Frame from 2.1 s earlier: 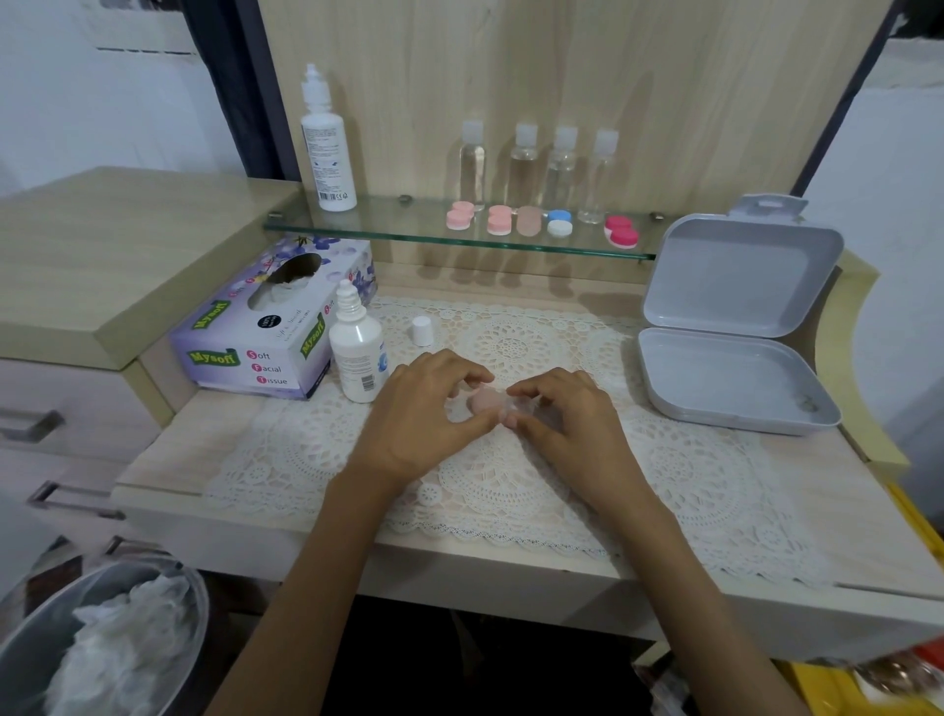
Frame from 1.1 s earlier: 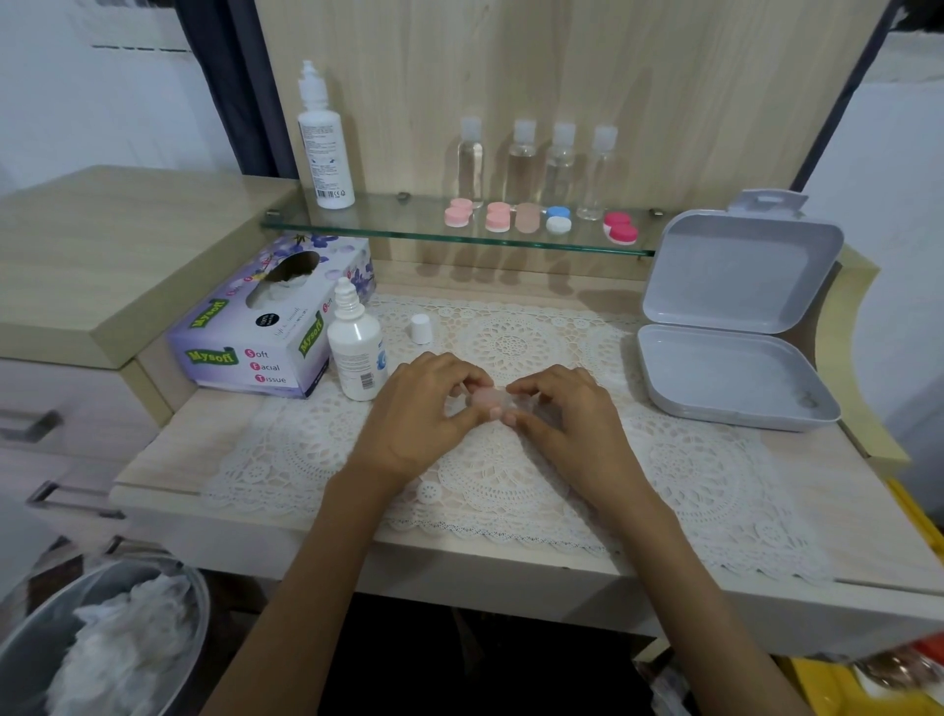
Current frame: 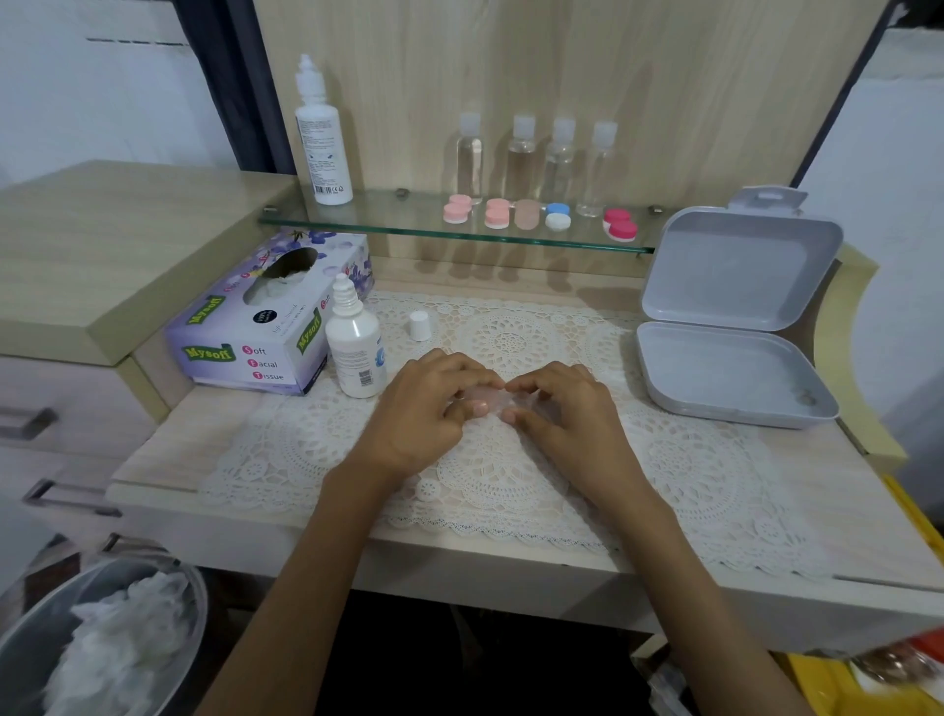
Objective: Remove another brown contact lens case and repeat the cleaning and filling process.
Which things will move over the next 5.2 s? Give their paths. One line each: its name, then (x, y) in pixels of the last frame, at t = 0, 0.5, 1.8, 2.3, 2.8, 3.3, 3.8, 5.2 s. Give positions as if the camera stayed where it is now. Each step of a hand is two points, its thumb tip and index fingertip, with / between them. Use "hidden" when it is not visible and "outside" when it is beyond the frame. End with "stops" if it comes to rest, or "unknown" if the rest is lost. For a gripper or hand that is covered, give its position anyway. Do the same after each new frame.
brown lens case cap: hidden hidden (537, 381) (528, 388) (517, 397) stops
left hand: (481, 403)/(504, 382) (503, 400)/(495, 379) stops
right hand: (502, 409)/(504, 386) (500, 407)/(504, 384) (555, 393)/(534, 356) (558, 395)/(533, 364) (511, 403)/(504, 333) (492, 410)/(499, 349) (502, 413)/(503, 382) (520, 407)/(504, 382)

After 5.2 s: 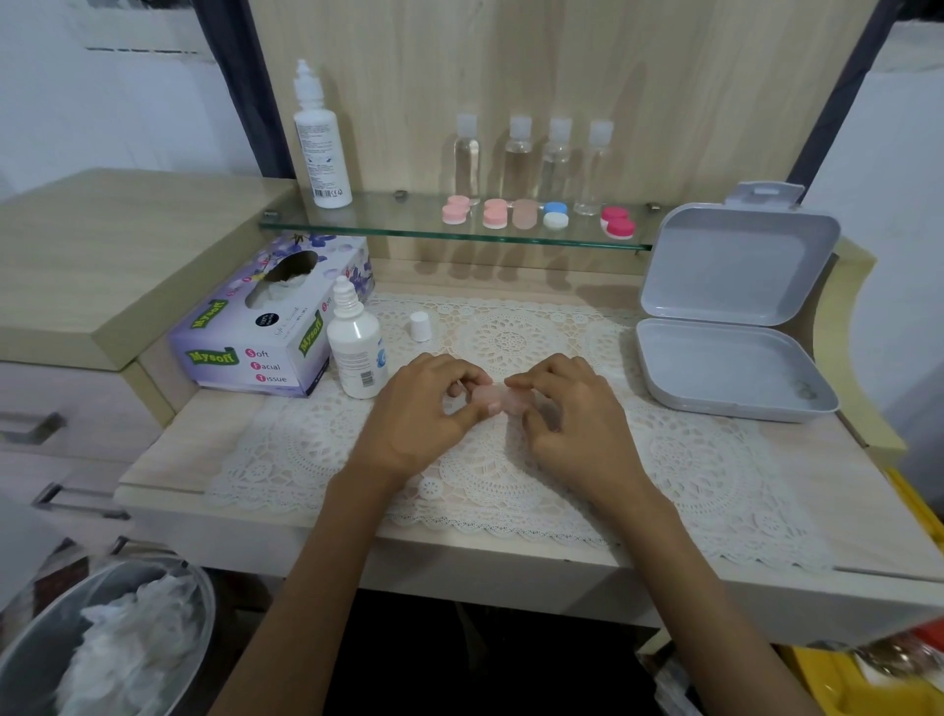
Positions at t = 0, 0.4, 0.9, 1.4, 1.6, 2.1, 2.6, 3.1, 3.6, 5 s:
clear contact lens case base: (501, 399) (503, 398) (501, 398) (501, 398) (500, 398) (501, 398) (500, 398) (500, 398) (499, 399) (541, 358)
brown lens case cap: (485, 393) (485, 393) (485, 393) (485, 393) (484, 394) (485, 393) (484, 393) (483, 394) (483, 395) (535, 346)
brown lens case cap: (516, 397) (519, 395) (516, 395) (515, 396) (515, 397) (516, 396) (517, 396) (516, 397) (515, 399) (547, 365)
left hand: (501, 400)/(491, 383) (506, 401)/(492, 383) (501, 400)/(493, 381) (500, 401)/(492, 381) (499, 401)/(491, 383) (500, 401)/(492, 383) (500, 401)/(492, 383) (501, 401)/(492, 383) (499, 401)/(491, 383) (480, 382)/(466, 341)
right hand: (520, 405)/(504, 381) (502, 397)/(517, 390) (514, 397)/(511, 386) (520, 401)/(509, 381) (518, 402)/(510, 384) (517, 404)/(506, 373) (507, 404)/(506, 365) (510, 407)/(508, 385) (510, 403)/(518, 387) (531, 361)/(548, 353)

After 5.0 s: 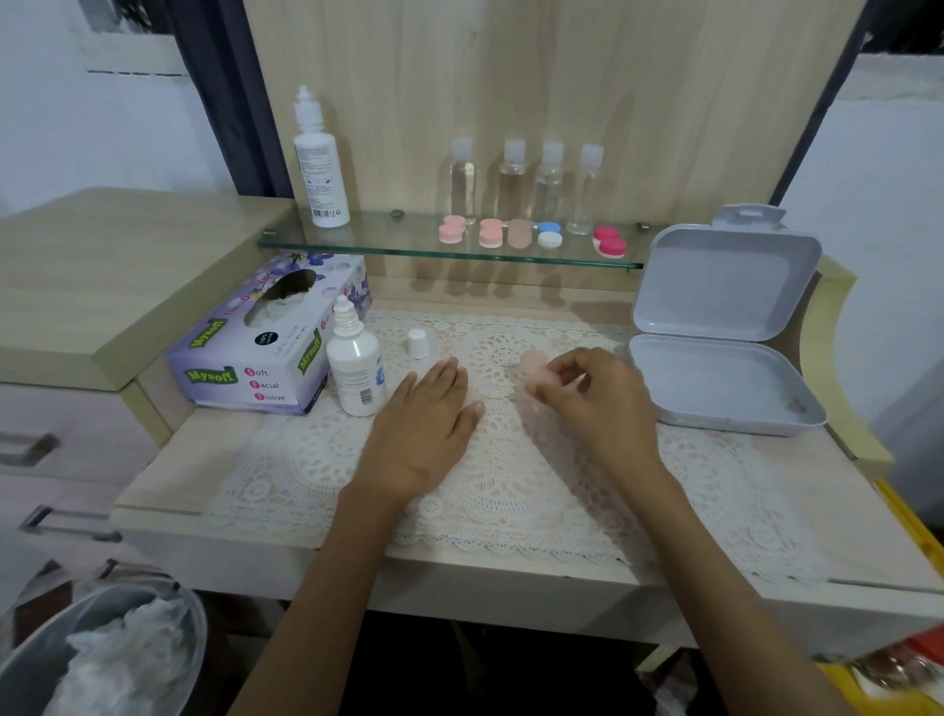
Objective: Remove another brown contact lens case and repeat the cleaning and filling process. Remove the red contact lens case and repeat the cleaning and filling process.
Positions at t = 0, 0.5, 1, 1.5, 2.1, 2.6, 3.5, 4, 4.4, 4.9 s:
clear contact lens case base: (538, 375) (580, 240) stops
brown lens case cap: (533, 363) (577, 232) stops
brown lens case cap: (544, 381) (582, 243) (575, 240) hidden hidden (578, 238) stops
white contact lens case base: (609, 251) hidden hidden hidden (592, 258) (502, 405) (503, 415) stops
red lens case cap: (606, 233) hidden hidden hidden (585, 244) (487, 392) (486, 404) stops
red lens case cap: (612, 247) (612, 247) hidden hidden (606, 263) (521, 400) stops
left hand: (478, 398)/(464, 358) (477, 398)/(464, 359) (477, 398)/(464, 357) (478, 397)/(465, 356) (478, 399)/(465, 358) (480, 407)/(472, 362) (489, 407)/(495, 385) (495, 407)/(493, 386) (510, 414)/(487, 378) (495, 412)/(476, 392)
right hand: (528, 377)/(545, 370) (582, 246)/(590, 239) (590, 239)/(592, 238) (599, 249)/(592, 231) (608, 261)/(590, 219) (527, 413)/(494, 363) (518, 412)/(499, 392) stops

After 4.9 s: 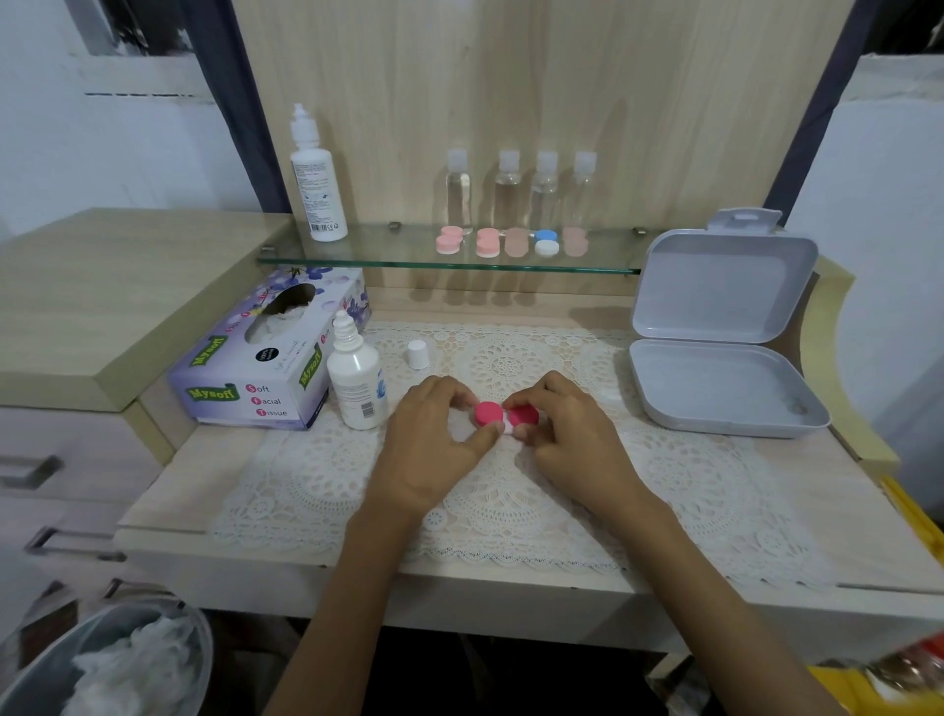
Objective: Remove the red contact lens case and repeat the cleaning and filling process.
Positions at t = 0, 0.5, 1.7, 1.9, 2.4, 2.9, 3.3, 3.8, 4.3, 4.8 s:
red lens case cap: (487, 412) (487, 411) (458, 390) (453, 396) hidden hidden hidden (456, 397) (456, 397) hidden
left hand: (497, 421)/(477, 402) (493, 418)/(480, 401) (460, 399)/(457, 371) (455, 401)/(451, 380) (497, 411)/(489, 392) stops
right hand: (517, 419)/(500, 401) (516, 419)/(500, 400) (517, 421)/(500, 401) (516, 422)/(501, 401) (515, 422)/(500, 401) (496, 418)/(514, 401) (496, 422)/(511, 406) (499, 421)/(508, 408) (514, 426)/(500, 406) (500, 414)/(513, 378)

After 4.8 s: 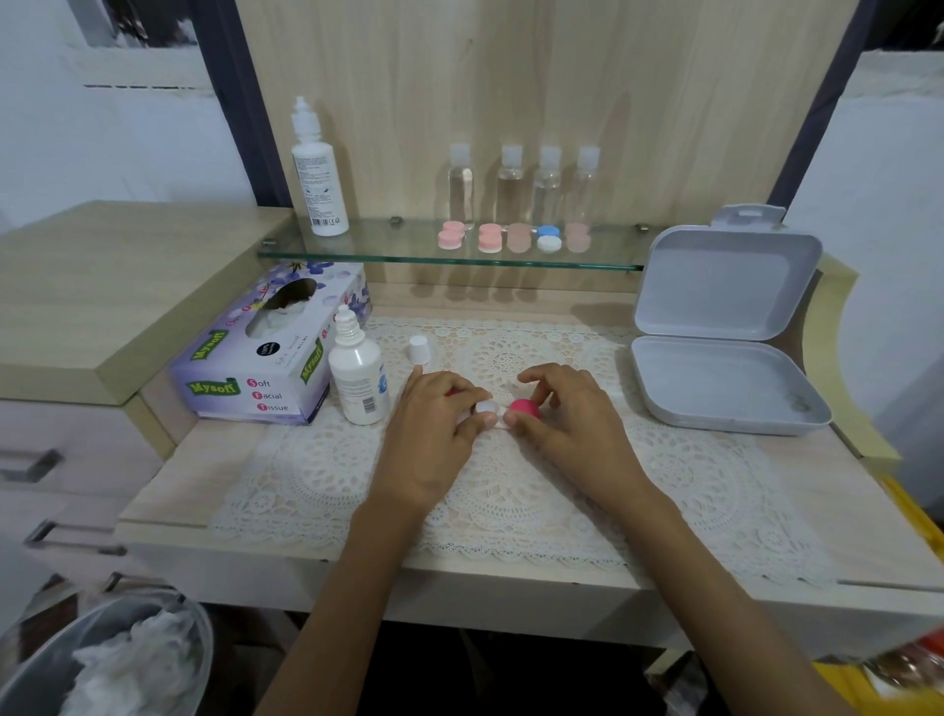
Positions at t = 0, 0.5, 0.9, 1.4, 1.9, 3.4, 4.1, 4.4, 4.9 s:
white contact lens case base: (503, 415) (501, 415) (502, 415) (502, 414) (503, 415) (504, 415) (515, 394) (530, 372) (649, 352)
red lens case cap: (522, 409) (522, 409) (522, 409) (523, 410) (522, 409) (545, 396) stops
left hand: (492, 405)/(486, 386) (492, 406)/(488, 383) (493, 407)/(487, 386) (493, 408)/(487, 387) (493, 408)/(487, 387) (492, 407)/(488, 387) (493, 403)/(481, 365) stops
right hand: (502, 410)/(515, 375) (504, 410)/(515, 373) (506, 408)/(517, 373) (504, 411)/(515, 370) (505, 407)/(518, 369) (538, 402)/(522, 386) (523, 406)/(531, 386) (535, 383)/(546, 367) (654, 357)/(670, 355)

